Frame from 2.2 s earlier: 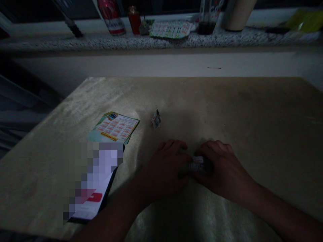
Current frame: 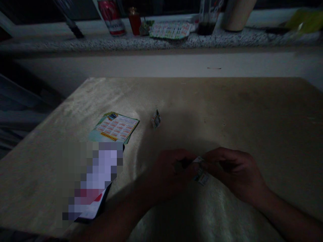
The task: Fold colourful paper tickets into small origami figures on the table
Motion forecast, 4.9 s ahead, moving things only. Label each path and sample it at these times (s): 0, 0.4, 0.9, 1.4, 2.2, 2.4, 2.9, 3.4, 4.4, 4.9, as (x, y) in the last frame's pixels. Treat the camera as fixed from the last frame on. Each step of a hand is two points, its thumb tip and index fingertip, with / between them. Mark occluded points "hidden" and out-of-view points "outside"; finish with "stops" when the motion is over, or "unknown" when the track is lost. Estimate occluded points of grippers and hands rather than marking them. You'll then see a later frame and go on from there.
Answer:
folded colourful paper ticket: (201, 172) (201, 179) (190, 169) (191, 167) (191, 164) (192, 165) (193, 165) (191, 164) (193, 165) (194, 162)
left hand: (200, 167)/(202, 169) (201, 173)/(199, 179) (188, 162)/(178, 163) (188, 178)/(189, 173) (183, 161)/(184, 161) (184, 157)/(183, 159) (184, 157)/(182, 158) (183, 156)/(181, 156) (186, 157)/(190, 153) (188, 159)/(191, 153)
right hand: (202, 165)/(203, 166) (201, 169)/(200, 173) (200, 161)/(196, 156) (198, 174)/(196, 173) (201, 160)/(197, 159) (199, 157)/(197, 157) (198, 155)/(200, 161) (196, 155)/(199, 160) (199, 156)/(200, 160) (200, 158)/(195, 151)

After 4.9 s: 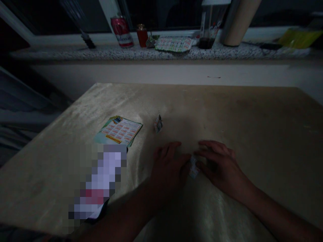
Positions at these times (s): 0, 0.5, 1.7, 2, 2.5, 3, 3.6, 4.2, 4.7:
folded colourful paper ticket: (194, 167) (193, 167) (204, 168) (205, 169) (207, 164) (205, 165) (205, 166) (201, 164) (199, 164)
left hand: (187, 164)/(190, 157) (189, 166)/(189, 163) (202, 172)/(202, 180) (201, 171)/(200, 177) (198, 170)/(194, 167) (197, 168)/(180, 170) (198, 171)/(175, 166) (200, 169)/(183, 165) (198, 170)/(176, 164)
right hand: (199, 162)/(194, 155) (197, 164)/(194, 162) (201, 167)/(201, 177) (202, 167)/(204, 179) (206, 162)/(204, 170) (204, 164)/(203, 174) (202, 164)/(200, 173) (201, 164)/(200, 175) (199, 167)/(197, 174)

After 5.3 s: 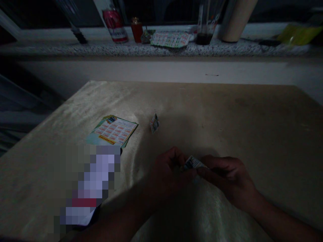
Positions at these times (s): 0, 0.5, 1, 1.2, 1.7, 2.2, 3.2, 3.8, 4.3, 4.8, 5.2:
folded colourful paper ticket: (194, 167) (192, 171) (191, 170) (193, 171) (192, 171) (194, 181) (196, 170) (193, 171) (191, 176) (191, 171) (190, 170)
left hand: (196, 171)/(180, 167) (195, 173)/(171, 164) (194, 174)/(169, 164) (194, 175)/(171, 164) (197, 174)/(179, 167) (195, 176)/(180, 169) (194, 169)/(194, 172) (194, 167)/(194, 168) (198, 177)/(194, 170) (199, 177)/(192, 168) (198, 177)/(192, 168)
right hand: (198, 171)/(198, 177) (199, 172)/(200, 181) (200, 173)/(199, 178) (202, 177)/(201, 182) (202, 170)/(204, 178) (199, 177)/(192, 166) (200, 170)/(200, 171) (198, 170)/(200, 178) (199, 178)/(203, 184) (199, 175)/(204, 183) (200, 175)/(203, 183)

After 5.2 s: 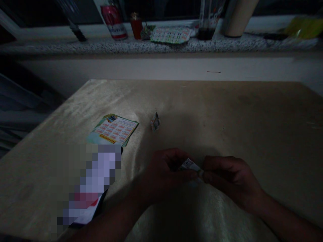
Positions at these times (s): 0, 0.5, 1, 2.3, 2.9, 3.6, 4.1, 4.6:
folded colourful paper ticket: (192, 169) (196, 169) (198, 165) (195, 163) (195, 163) (194, 162) (197, 165) (195, 161)
left hand: (200, 177)/(193, 168) (200, 173)/(193, 161) (196, 173)/(190, 149) (186, 167)/(185, 168) (187, 162)/(184, 163) (187, 160)/(184, 160) (191, 172)/(195, 159) (192, 165)/(196, 160)
right hand: (202, 175)/(205, 183) (202, 172)/(208, 184) (205, 163)/(210, 179) (204, 166)/(201, 165) (202, 162)/(203, 166) (202, 160)/(202, 164) (202, 166)/(202, 164) (204, 165)/(196, 162)

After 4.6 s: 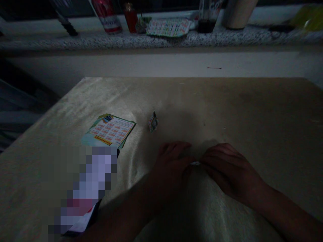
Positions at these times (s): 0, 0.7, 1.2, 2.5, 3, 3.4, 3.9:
folded colourful paper ticket: (195, 163) (199, 177) (201, 178) (201, 184) (203, 178) (202, 176) (204, 173)
left hand: (192, 167)/(197, 162) (194, 178)/(197, 182) (196, 180)/(202, 182) (196, 185)/(201, 189) (196, 181)/(201, 183) (195, 176)/(199, 178) (198, 176)/(199, 178)
right hand: (205, 168)/(196, 164) (205, 177)/(196, 178) (203, 180)/(206, 183) (208, 185)/(199, 185) (211, 181)/(206, 184) (210, 180)/(205, 183) (213, 177)/(208, 178)

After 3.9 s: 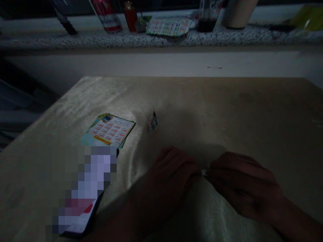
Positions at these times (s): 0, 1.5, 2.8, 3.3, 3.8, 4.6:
folded colourful paper ticket: (204, 173) (210, 166) (200, 168) (205, 166) (205, 172) (198, 172)
left hand: (198, 176)/(199, 178) (194, 173)/(194, 173) (203, 164)/(196, 175) (203, 173)/(197, 190) (207, 177)/(199, 192) (199, 163)/(199, 174)
right hand: (213, 177)/(208, 179) (212, 172)/(210, 177) (200, 177)/(205, 193) (203, 177)/(208, 194) (205, 187)/(213, 203) (202, 178)/(209, 191)

